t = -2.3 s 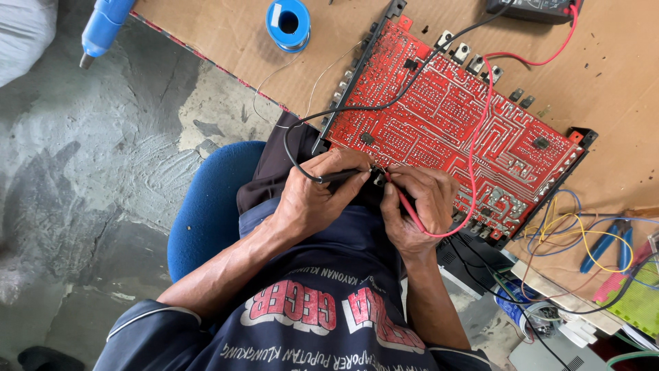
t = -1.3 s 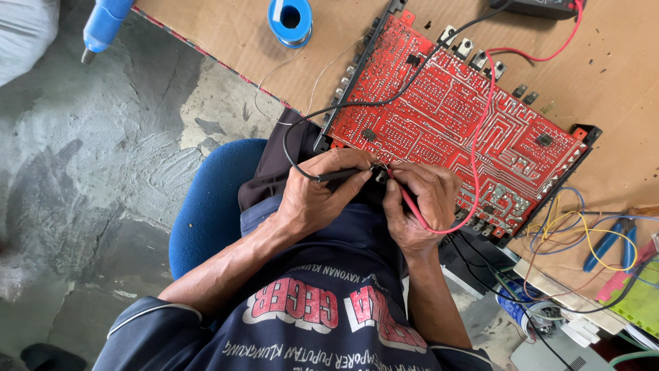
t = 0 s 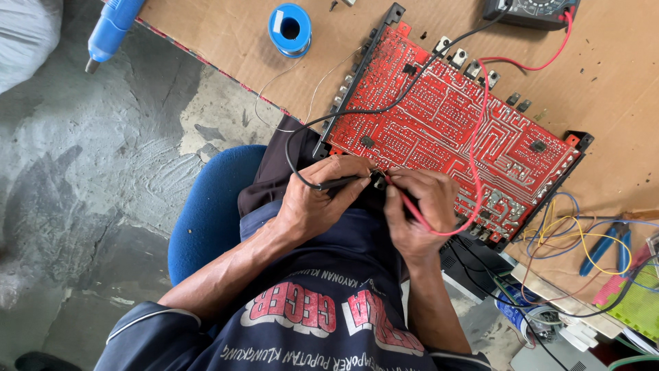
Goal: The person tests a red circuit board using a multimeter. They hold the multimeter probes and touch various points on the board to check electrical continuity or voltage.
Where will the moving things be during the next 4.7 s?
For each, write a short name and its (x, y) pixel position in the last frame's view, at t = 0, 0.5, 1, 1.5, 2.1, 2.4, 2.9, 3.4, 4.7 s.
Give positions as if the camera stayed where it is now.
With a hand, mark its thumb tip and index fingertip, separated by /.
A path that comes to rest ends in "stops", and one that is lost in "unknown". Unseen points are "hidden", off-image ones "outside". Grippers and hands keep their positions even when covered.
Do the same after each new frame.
red multimeter probe: (409, 204) (412, 183) (409, 180) (408, 180) (408, 180) (408, 180) (407, 180) (406, 179) (396, 184)
left hand: (368, 178)/(369, 172) (367, 168)/(370, 158) stops
right hand: (391, 184)/(395, 180) (387, 160)/(396, 153) (386, 157)/(393, 151) (385, 156)/(390, 150) (385, 157)/(390, 150) (385, 156)/(390, 150) (386, 156)/(390, 149) (385, 156)/(389, 149) (377, 158)/(383, 149)

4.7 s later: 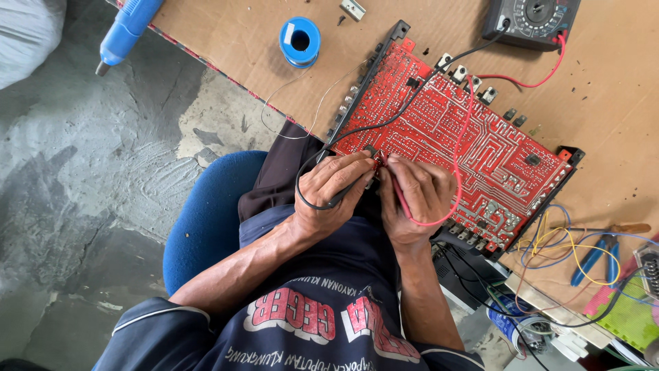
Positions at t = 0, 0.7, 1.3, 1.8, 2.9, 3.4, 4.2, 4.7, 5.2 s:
red multimeter probe: (398, 192) (414, 172) (417, 173) (418, 174) (413, 175) (425, 171) (424, 162) (436, 163) (480, 253)
black multimeter probe: (346, 190) (344, 194) (344, 197) (346, 196) (345, 196) (340, 205) (340, 208) (336, 196) (436, 237)
left hand: (372, 172)/(376, 164) (368, 175)/(373, 168) (372, 175)/(378, 168) (374, 174)/(380, 169) (374, 174)/(380, 169) (368, 183)/(372, 179) (368, 188)/(371, 181) (364, 190)/(363, 180) (411, 260)/(407, 228)
right hand: (380, 166)/(387, 158) (390, 155)/(396, 153) (392, 157)/(397, 154) (395, 159)/(398, 154) (389, 160)/(393, 154) (398, 155)/(400, 152) (395, 154)/(396, 152) (400, 161)/(405, 168) (503, 226)/(467, 221)

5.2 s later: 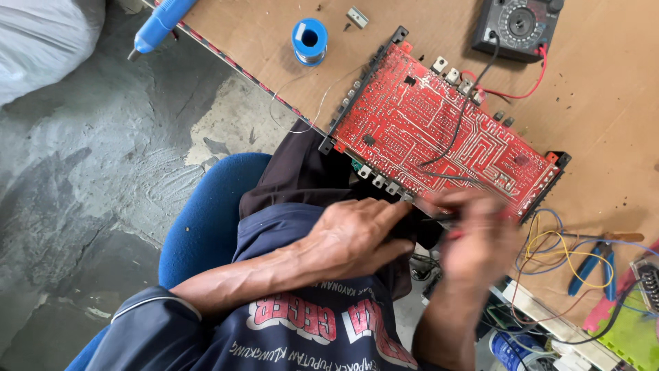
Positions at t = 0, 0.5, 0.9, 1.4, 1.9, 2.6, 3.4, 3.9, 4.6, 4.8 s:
red multimeter probe: (468, 227) (603, 198) (589, 237) (432, 228) (505, 194) (423, 142) (404, 127) stops
black multimeter probe: (427, 213) (585, 190) (579, 229) (396, 202) (319, 96) (331, 151) (336, 150) stops
left hand: (404, 238)/(401, 209) (340, 168)/(324, 160) (354, 180)/(352, 174) (387, 219)/(391, 206) (328, 103)/(335, 100) (346, 141)/(350, 114) (356, 132)/(362, 112) stops
right hand: (489, 198)/(456, 198) (595, 182)/(580, 179) (628, 205)/(591, 196) (455, 194)/(414, 185) (569, 201)/(524, 152) (404, 136)/(401, 128) (382, 114)/(389, 107) stops

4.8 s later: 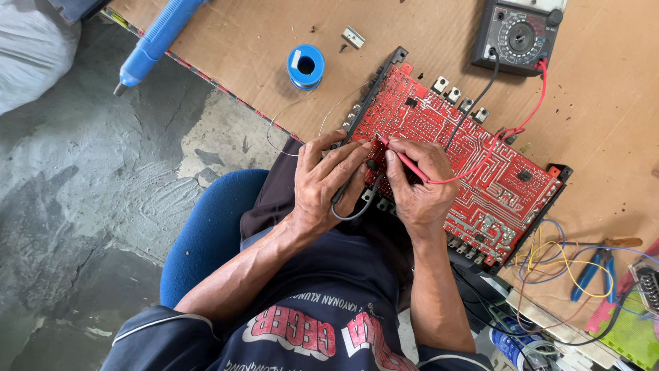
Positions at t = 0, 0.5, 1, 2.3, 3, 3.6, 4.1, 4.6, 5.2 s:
red multimeter probe: (407, 161) (407, 161) (406, 161) (480, 187) (447, 193) (449, 197) stops
black multimeter probe: (343, 187) (343, 187) (343, 187) (394, 198) (387, 216) (385, 214) stops
left hand: (364, 165)/(371, 147) (364, 165)/(371, 147) (364, 165)/(372, 148) (412, 178)/(427, 161) (404, 195)/(417, 178) (406, 195)/(417, 179) stops
right hand: (385, 147)/(390, 142) (386, 147)/(390, 142) (385, 147)/(390, 143) (458, 171)/(461, 158) (431, 179)/(438, 171) (431, 180)/(435, 176) stops

